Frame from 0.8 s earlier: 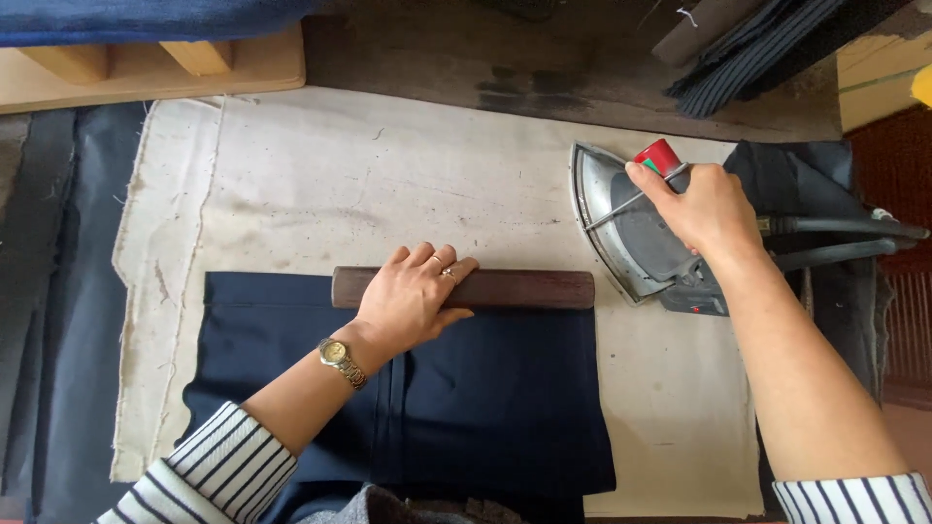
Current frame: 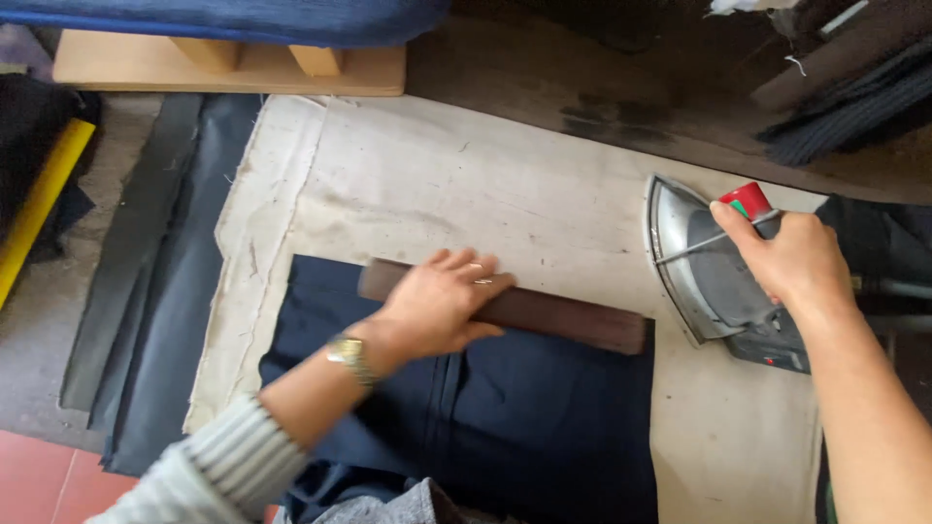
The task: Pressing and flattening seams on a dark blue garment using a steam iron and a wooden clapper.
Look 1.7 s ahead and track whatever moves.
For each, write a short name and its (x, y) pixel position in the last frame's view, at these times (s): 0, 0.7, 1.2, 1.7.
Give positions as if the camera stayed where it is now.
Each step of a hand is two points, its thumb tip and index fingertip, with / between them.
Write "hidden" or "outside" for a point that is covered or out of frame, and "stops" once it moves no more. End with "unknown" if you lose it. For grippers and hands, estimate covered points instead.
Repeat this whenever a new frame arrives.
dark brown wooden clapper: (502, 307) (348, 139) stops
left hand: (501, 333)/(511, 279) (372, 159)/(361, 112) (276, 362)/(251, 343) (333, 455)/(326, 441)
right hand: (714, 205)/(763, 279) (695, 153)/(729, 197) (772, 246)/(772, 252) (575, 427)/(587, 436)

